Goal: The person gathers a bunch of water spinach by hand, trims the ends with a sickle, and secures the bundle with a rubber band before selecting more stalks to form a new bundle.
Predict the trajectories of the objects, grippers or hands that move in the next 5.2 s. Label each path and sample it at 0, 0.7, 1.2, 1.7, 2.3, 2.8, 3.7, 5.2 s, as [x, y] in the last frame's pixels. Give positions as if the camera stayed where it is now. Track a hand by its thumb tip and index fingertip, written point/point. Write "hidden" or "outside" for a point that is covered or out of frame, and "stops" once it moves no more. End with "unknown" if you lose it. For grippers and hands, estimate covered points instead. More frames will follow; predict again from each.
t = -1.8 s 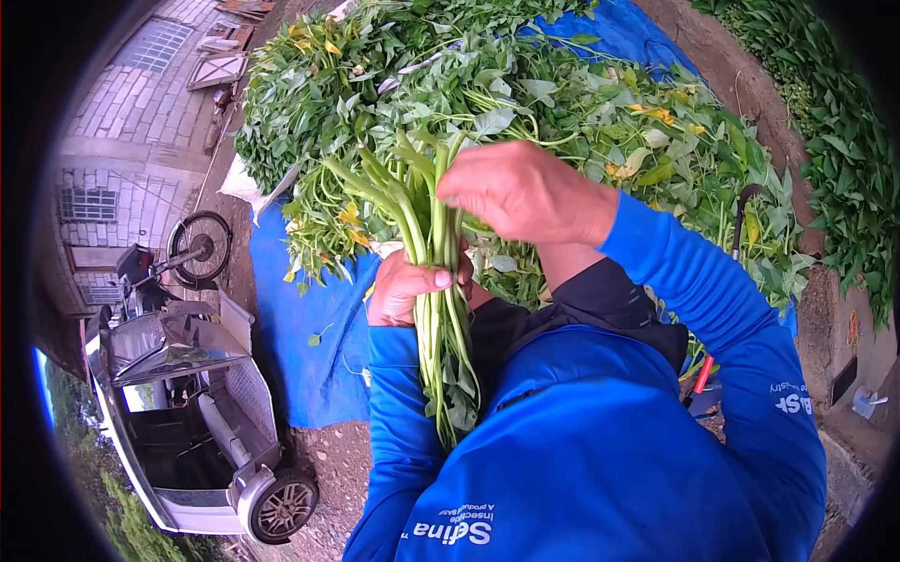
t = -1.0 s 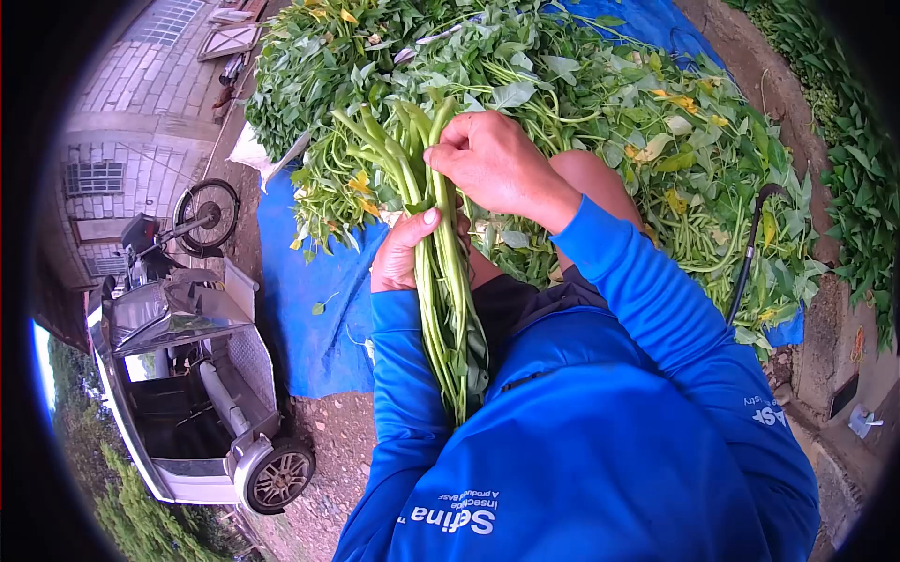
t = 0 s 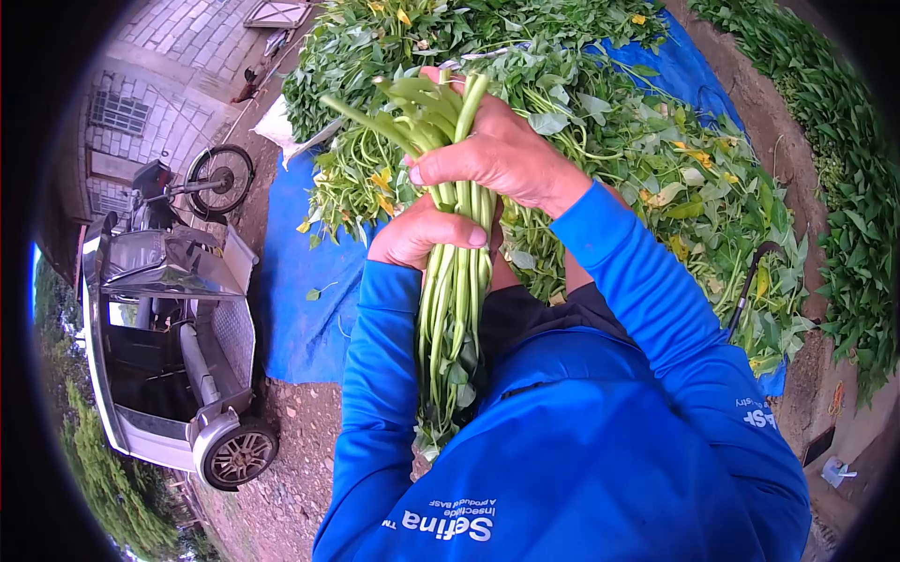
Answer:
bundle of water spinach: [456, 250] [209, 310] [565, 280] [635, 270] [643, 260] [635, 266] [602, 244] [436, 311]
sickle with black and red handle: [741, 302] [741, 302] [741, 302] [744, 314] [779, 312] [720, 312] [756, 291] [746, 301]
left hand: [475, 237]/[495, 213] [204, 258]/[205, 211] [606, 308]/[587, 248] [657, 284]/[657, 267] [670, 274]/[666, 262] [668, 279]/[669, 255] [642, 228]/[641, 208] [428, 318]/[470, 284]
right hand: [420, 169]/[420, 86] [82, 258]/[69, 215] [565, 212]/[583, 168] [738, 318]/[746, 319] [779, 334]/[773, 316] [733, 332]/[736, 310] [736, 286]/[757, 282] [517, 215]/[497, 196]

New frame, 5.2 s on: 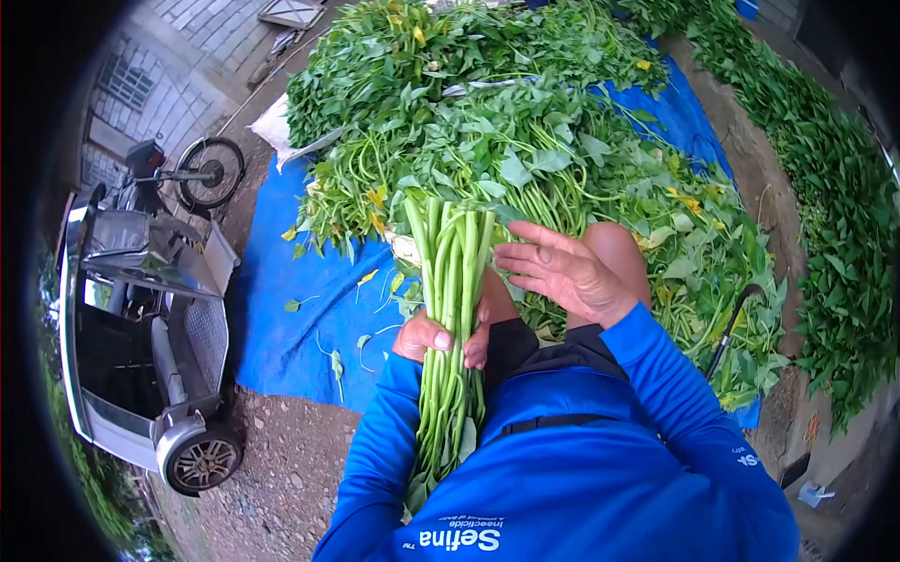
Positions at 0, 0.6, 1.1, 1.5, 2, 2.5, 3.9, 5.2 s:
bundle of water spinach: [449, 337] [488, 307] [489, 303] [488, 300] [487, 297] [506, 290] [314, 296] [621, 329]
left hand: [443, 344]/[482, 313] [488, 314]/[517, 281] [485, 301]/[511, 263] [479, 294]/[501, 271] [487, 280]/[505, 252] [493, 307]/[535, 291] [374, 250]/[381, 206] [634, 346]/[632, 320]
right hand: [542, 250]/[512, 229] [515, 233]/[531, 233] [520, 226]/[513, 231] [515, 222]/[507, 208] [512, 235]/[511, 239] [492, 227]/[498, 180] [709, 322]/[705, 318] [843, 433]/[842, 433]

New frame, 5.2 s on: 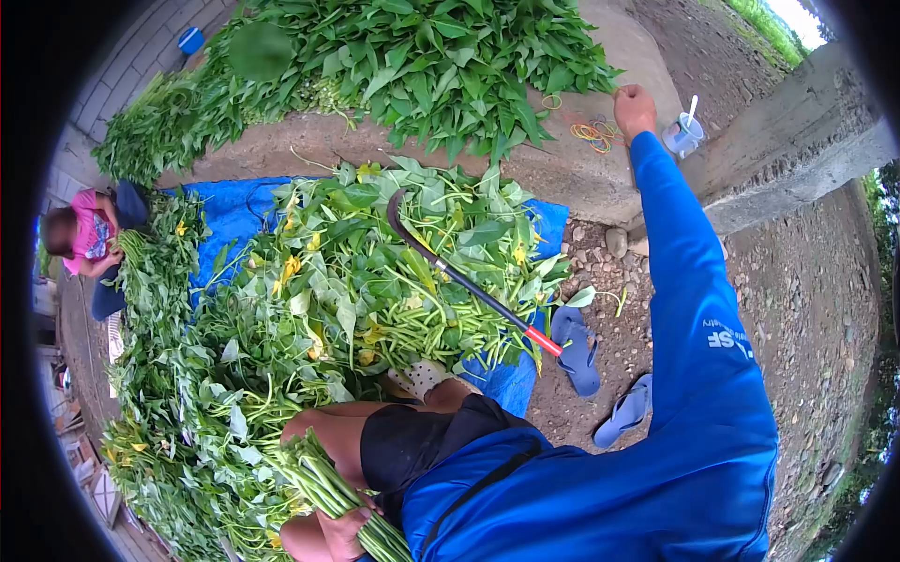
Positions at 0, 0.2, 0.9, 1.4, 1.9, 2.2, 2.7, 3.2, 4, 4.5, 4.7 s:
bundle of water spinach: [352, 513] [350, 511] [345, 546] [343, 534] [351, 517] [371, 503] [328, 541] [345, 545] [347, 535] [354, 526] [361, 518]
orange rubber band: hidden hidden hidden hidden hidden [321, 459] [324, 495] [329, 537] [339, 519] [345, 510] [352, 503]
left hand: [368, 508]/[352, 481] [371, 514]/[358, 488] [360, 530]/[284, 509] [275, 498]/[304, 474] [322, 487]/[317, 504] [326, 473]/[324, 488] [352, 519]/[343, 528] [278, 541]/[327, 529] [330, 528]/[328, 493] [373, 527]/[356, 494] [378, 525]/[358, 490]
right hand: [619, 89]/[619, 88] [543, 138]/[526, 131] [314, 529]/[291, 508] [319, 524]/[300, 503] [343, 515]/[322, 483] [362, 412]/[343, 410] outside [301, 430]/[336, 485] [313, 481]/[297, 483] [337, 471]/[326, 464] [333, 462]/[338, 447]

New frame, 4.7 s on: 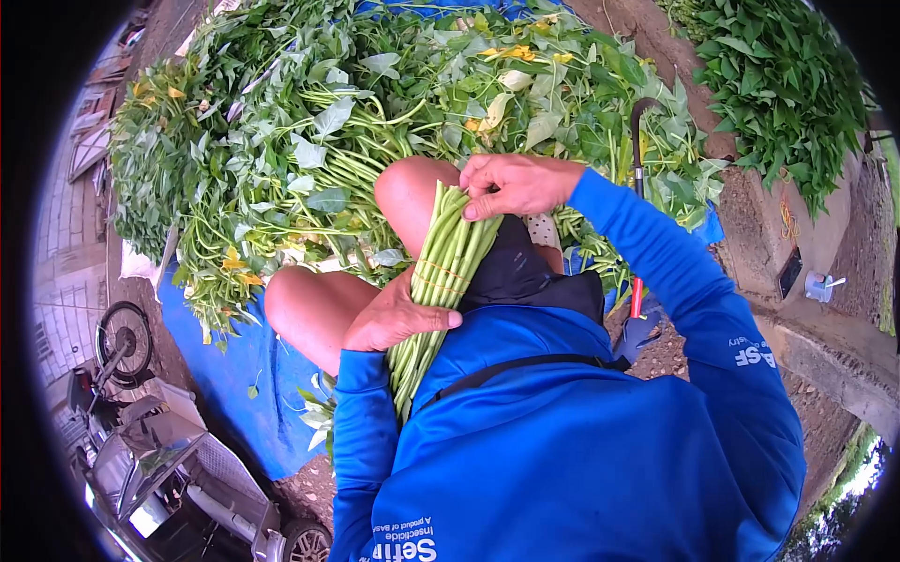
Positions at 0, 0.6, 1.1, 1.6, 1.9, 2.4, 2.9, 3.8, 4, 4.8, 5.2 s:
bundle of water spinach: [433, 301] [431, 300] [428, 301] [368, 322] [348, 347] [161, 489] [165, 528] [342, 368] [328, 371] [310, 410] [113, 456]
orange rubber band: [440, 277] [437, 276] [435, 276] [367, 308] [346, 323] [122, 482] [151, 524] [334, 331] [317, 340] [299, 386] hidden
left hand: [460, 321]/[453, 269] [454, 317]/[450, 276] [450, 320]/[448, 279] [372, 353]/[407, 296] [342, 360]/[372, 283] [135, 522]/[90, 411] outside/[124, 495] [300, 320]/[344, 299] [336, 340]/[341, 303] [305, 410]/[340, 342] unknown
right hand: [474, 221]/[483, 212] [499, 192]/[485, 176] [485, 204]/[485, 197] [395, 284]/[354, 181] [285, 263]/[288, 179] [230, 533]/[101, 378] [277, 541]/[183, 483] [313, 256]/[324, 252] [273, 241]/[282, 224] [257, 371]/[228, 300] unknown

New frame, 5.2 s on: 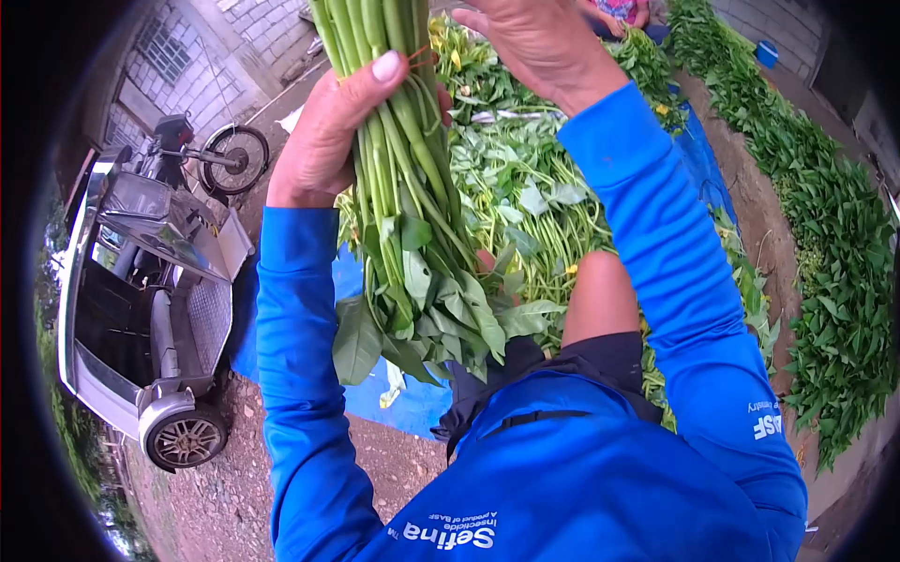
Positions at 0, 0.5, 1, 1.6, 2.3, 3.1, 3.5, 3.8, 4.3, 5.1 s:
bundle of water spinach: [398, 155] [476, 60] [430, 49] [477, 88] [672, 105] [602, 102] [573, 118] [561, 160] [567, 174] [570, 181]
orange rubber band: [408, 60] outside outside outside [749, 13] [593, 38] [575, 54] [558, 73] [556, 100] [569, 114]
left hand: [385, 54]/[431, 58] outside outside outside [563, 167]/[539, 121] [635, 49]/[631, 29] [618, 78]/[609, 48] [598, 106]/[589, 60] [598, 139]/[597, 77] [610, 150]/[609, 98]
right hand: outside [453, 128]/[473, 36] [577, 97]/[598, 53] [534, 47]/[582, 1] [677, 83]/[704, 47] [600, 166]/[614, 63] [645, 66]/outside [626, 7]/outside [621, 30]/outside [615, 58]/[610, 20]

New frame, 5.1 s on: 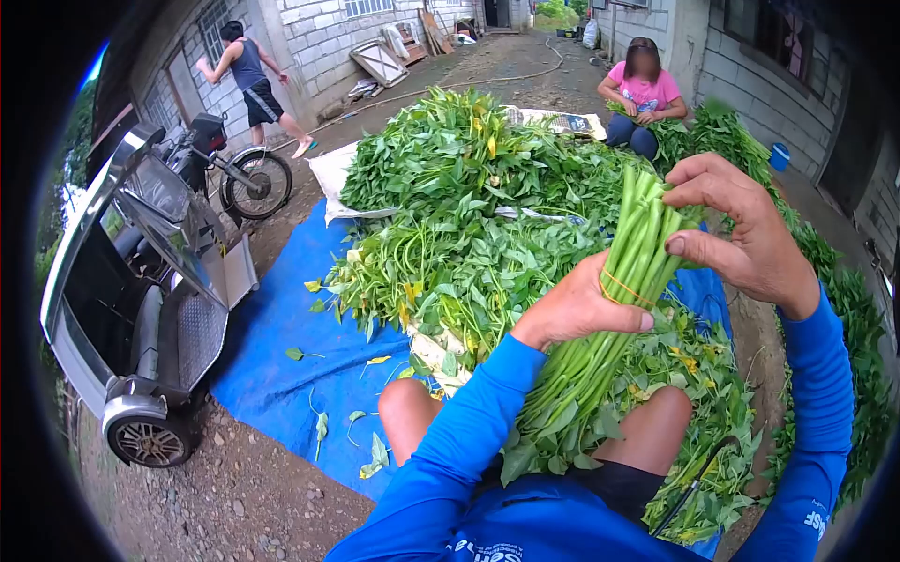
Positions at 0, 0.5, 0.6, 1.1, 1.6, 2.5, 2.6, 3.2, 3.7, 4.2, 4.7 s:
bundle of water spinach: [602, 330] [623, 369] [624, 369] [694, 340] [757, 306] [796, 207] [796, 207] hidden hidden hidden hidden
orange rubber band: [626, 289] [656, 340] [657, 347] [619, 278] [656, 241] hidden hidden hidden hidden hidden hidden
handful of loose water spinach stalks: hidden hidden hidden hidden hidden [564, 322] [564, 322] [564, 322] [564, 322] [569, 324] [601, 291]
left hand: [652, 326]/[658, 266] [654, 380]/[675, 339] [653, 387]/[677, 349] [657, 313]/[670, 249] [710, 295]/[721, 190] [532, 328]/[514, 316] [535, 336]/[517, 322] [500, 253]/[498, 237] [480, 279]/[475, 275] [470, 288]/[462, 283] [480, 306]/[473, 295]
right hand: [683, 251]/[689, 210] [703, 230]/[704, 244] [698, 228]/[701, 245] [590, 416]/[617, 286] [610, 371]/[673, 275] [753, 272]/[758, 268] [708, 352]/[711, 347] [752, 398]/[753, 390] [534, 370]/[579, 340] [537, 366]/[569, 334] [597, 312]/[614, 277]

